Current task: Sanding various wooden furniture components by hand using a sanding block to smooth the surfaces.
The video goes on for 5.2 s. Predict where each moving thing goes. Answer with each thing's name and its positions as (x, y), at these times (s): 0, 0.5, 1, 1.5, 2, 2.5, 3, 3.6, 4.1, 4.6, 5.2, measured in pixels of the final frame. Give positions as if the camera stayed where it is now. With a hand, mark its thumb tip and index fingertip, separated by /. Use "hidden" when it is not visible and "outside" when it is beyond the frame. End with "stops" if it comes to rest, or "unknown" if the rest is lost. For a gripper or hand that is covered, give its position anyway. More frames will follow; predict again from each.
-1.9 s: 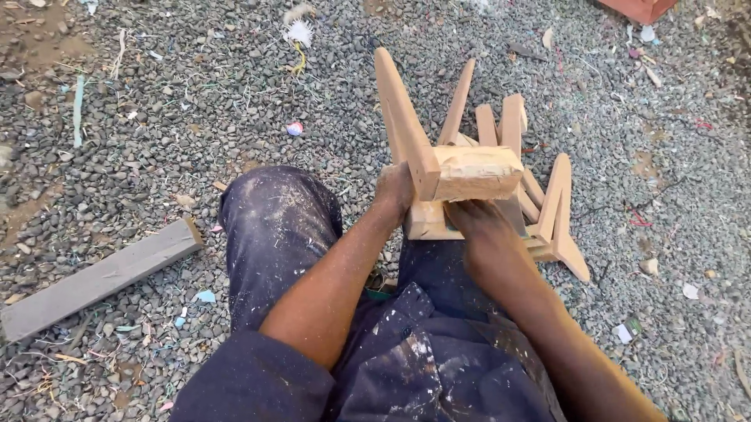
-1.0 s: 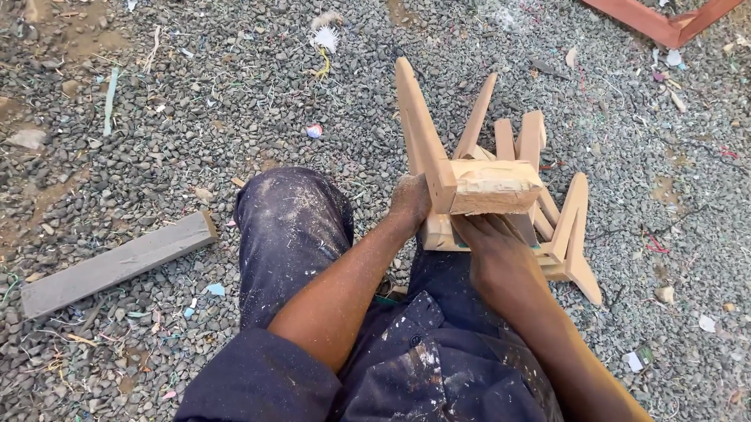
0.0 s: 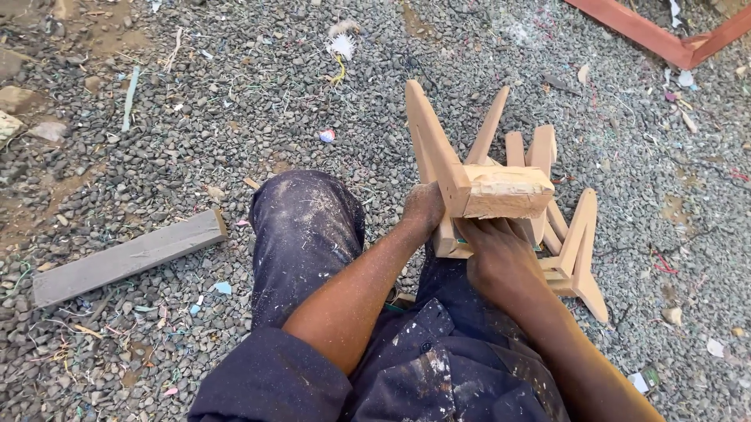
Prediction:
green-backed sandpaper: (465, 241) (477, 261) (483, 259) (494, 265) (520, 261) (546, 257) (529, 263) (522, 244) (527, 246) (523, 248) (519, 246)
right hand: (479, 254)/(452, 219) (495, 273)/(472, 222) (498, 273)/(486, 224) (515, 278)/(494, 228) (538, 246)/(541, 232) (527, 232)/(536, 241) (492, 236)/(511, 231) (491, 217)/(512, 207) (514, 211)/(528, 218) (506, 214)/(525, 212) (498, 213)/(516, 211)

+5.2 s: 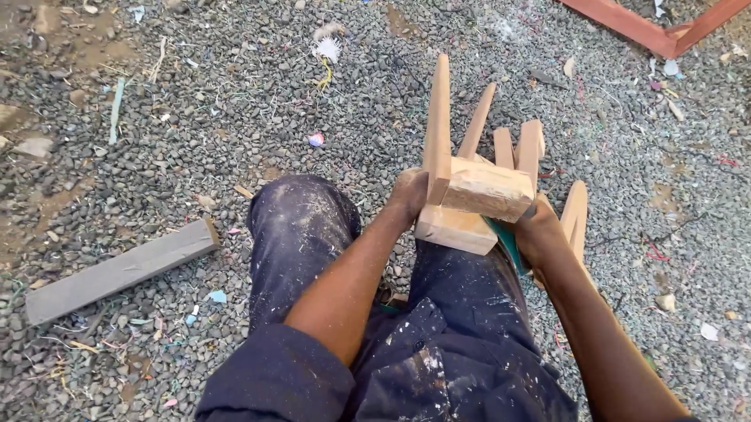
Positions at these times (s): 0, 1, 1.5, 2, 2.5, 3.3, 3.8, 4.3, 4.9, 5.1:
wooden furniture piece with tapered boards and blocks: (464, 191) (464, 193) (452, 187) (450, 199) (453, 197) (460, 205) (465, 201) (470, 205) (478, 206) (477, 204)
green-backed sandpaper: (508, 240) (519, 241) (507, 248) (510, 260) (501, 254) (498, 246) (510, 247) (490, 244) (487, 271) (492, 271)
left hand: (438, 180)/(444, 180) (442, 179)/(449, 180) (431, 183)/(439, 183) (438, 186)/(444, 185) (412, 209)/(419, 208) (442, 181)/(447, 182) (443, 177)/(450, 182) (450, 185)/(459, 184) (460, 180)/(470, 177) (450, 180)/(457, 186)
right hand: (486, 208)/(505, 206) (485, 226)/(502, 225) (491, 227)/(498, 238) (480, 240)/(503, 228) (471, 234)/(475, 213) (476, 217)/(471, 202) (495, 198)/(484, 192) (488, 191)/(473, 191) (485, 234)/(477, 221) (472, 225)/(468, 214)

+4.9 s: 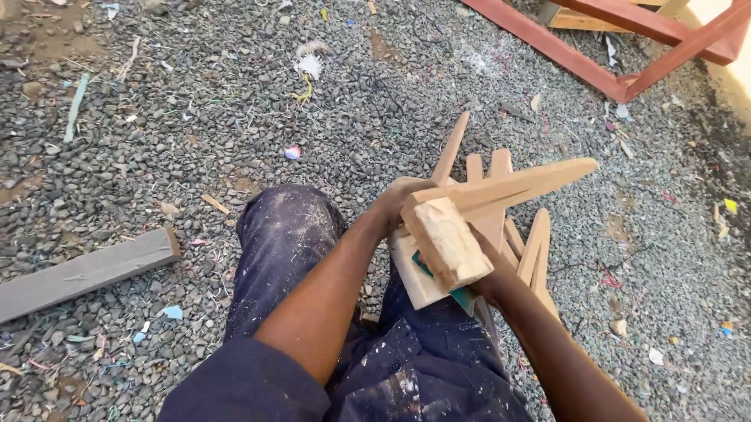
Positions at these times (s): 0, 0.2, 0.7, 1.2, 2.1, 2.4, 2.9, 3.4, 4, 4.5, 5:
wooden furniture piece with tapered boards and blocks: (451, 229) (450, 227) (461, 227) (459, 224) (463, 221) (470, 214) (478, 198) (475, 194) (479, 197) stops
green-backed sandpaper: (458, 293) (463, 293) (471, 290) (467, 282) hidden hidden (455, 241) (452, 238) (455, 231) (452, 231) (443, 243)
left hand: (435, 203)/(444, 201) (425, 203)/(431, 209) (426, 202)/(426, 220) (433, 196)/(435, 203) (428, 204)/(427, 213) (430, 199)/(436, 210) (428, 178)/(440, 217) (425, 179)/(439, 211) (425, 185)/(438, 210) stops
right hand: (457, 256)/(449, 243) (445, 247)/(441, 236) (451, 237)/(454, 230) (450, 259)/(480, 238) (428, 264)/(443, 224) (436, 231)/(456, 214) (444, 266)/(456, 211) (460, 248)/(440, 226) (454, 245)/(448, 227) (466, 246)/(454, 224) (455, 261)/(433, 229)

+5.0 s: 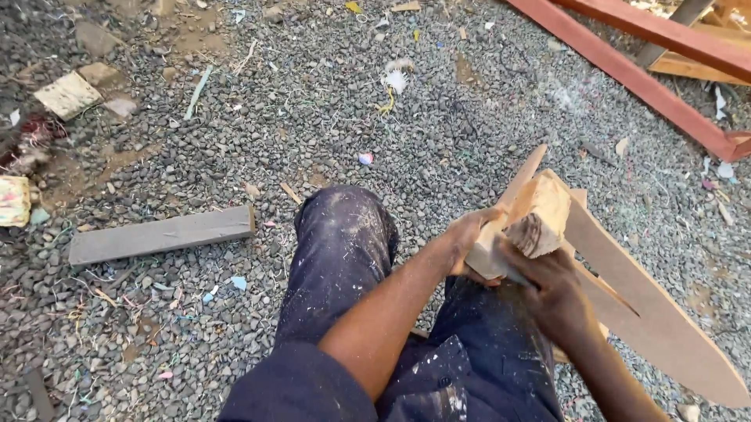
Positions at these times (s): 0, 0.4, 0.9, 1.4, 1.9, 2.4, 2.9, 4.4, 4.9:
wooden furniture piece with tapered boards and blocks: (556, 227) (553, 225) (548, 225) (546, 229) (531, 225) stops
green-backed sandpaper: (509, 265) (510, 257) (508, 258) (496, 266) (471, 272) (495, 260) (488, 268) (501, 268) (489, 268)
left hand: (496, 207)/(503, 235) (495, 206)/(502, 237) (490, 208)/(498, 236) (490, 206)/(496, 231) (481, 200)/(496, 225) (487, 207)/(494, 236) (481, 209)/(494, 234) stops
right hand: (520, 285)/(501, 249) (520, 273)/(505, 246) (518, 274)/(507, 252) (510, 281)/(492, 259) (488, 294)/(463, 260) (495, 273)/(494, 259) (484, 285)/(490, 259) (499, 275)/(499, 266) (496, 270)/(502, 265)

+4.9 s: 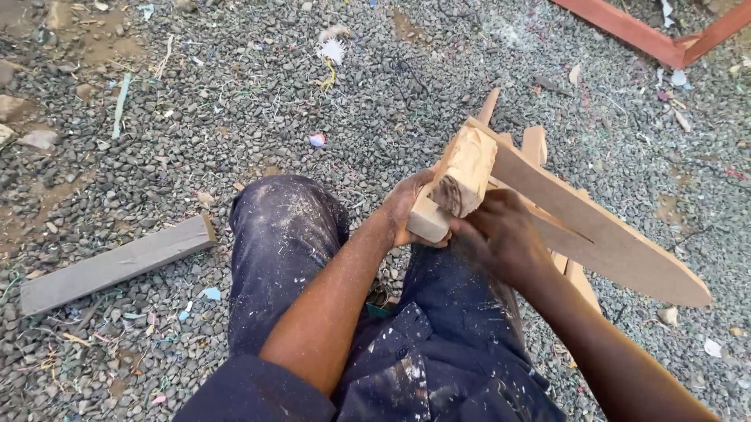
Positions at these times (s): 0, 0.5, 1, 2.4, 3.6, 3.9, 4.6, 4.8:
green-backed sandpaper: (446, 229) (433, 232) (438, 238) (429, 232) (441, 213) (442, 213) (428, 223) (428, 220)
left hand: (433, 168)/(455, 197) (437, 171)/(449, 190) (437, 167)/(453, 183) (432, 167)/(456, 182) (439, 167)/(458, 193) stops
right hand: (452, 230)/(461, 224) (437, 250)/(436, 230) (432, 278)/(436, 221) (455, 250)/(424, 217) (468, 229)/(437, 200) (472, 231)/(441, 203) (472, 239)/(437, 215) (466, 234)/(435, 214)

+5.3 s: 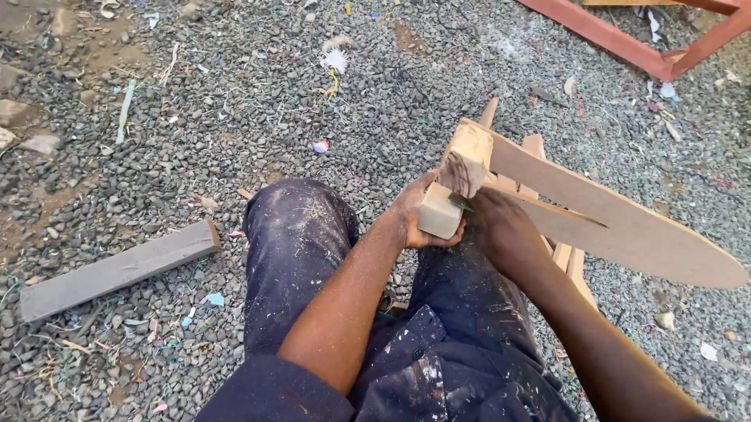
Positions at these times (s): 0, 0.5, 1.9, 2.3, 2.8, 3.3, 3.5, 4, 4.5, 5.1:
green-backed sandpaper: (465, 205) (440, 225) (437, 207) (444, 208) (452, 206) (436, 222) (441, 217) (435, 218) (433, 223) (435, 227)
right hand: (495, 216)/(470, 197) (470, 243)/(438, 215) (464, 220)/(440, 205) (476, 222)/(447, 210) (474, 215)/(451, 201) (465, 231)/(433, 211) (469, 227)/(443, 205) (470, 235)/(439, 207) (464, 236)/(430, 215) (442, 236)/(436, 212)

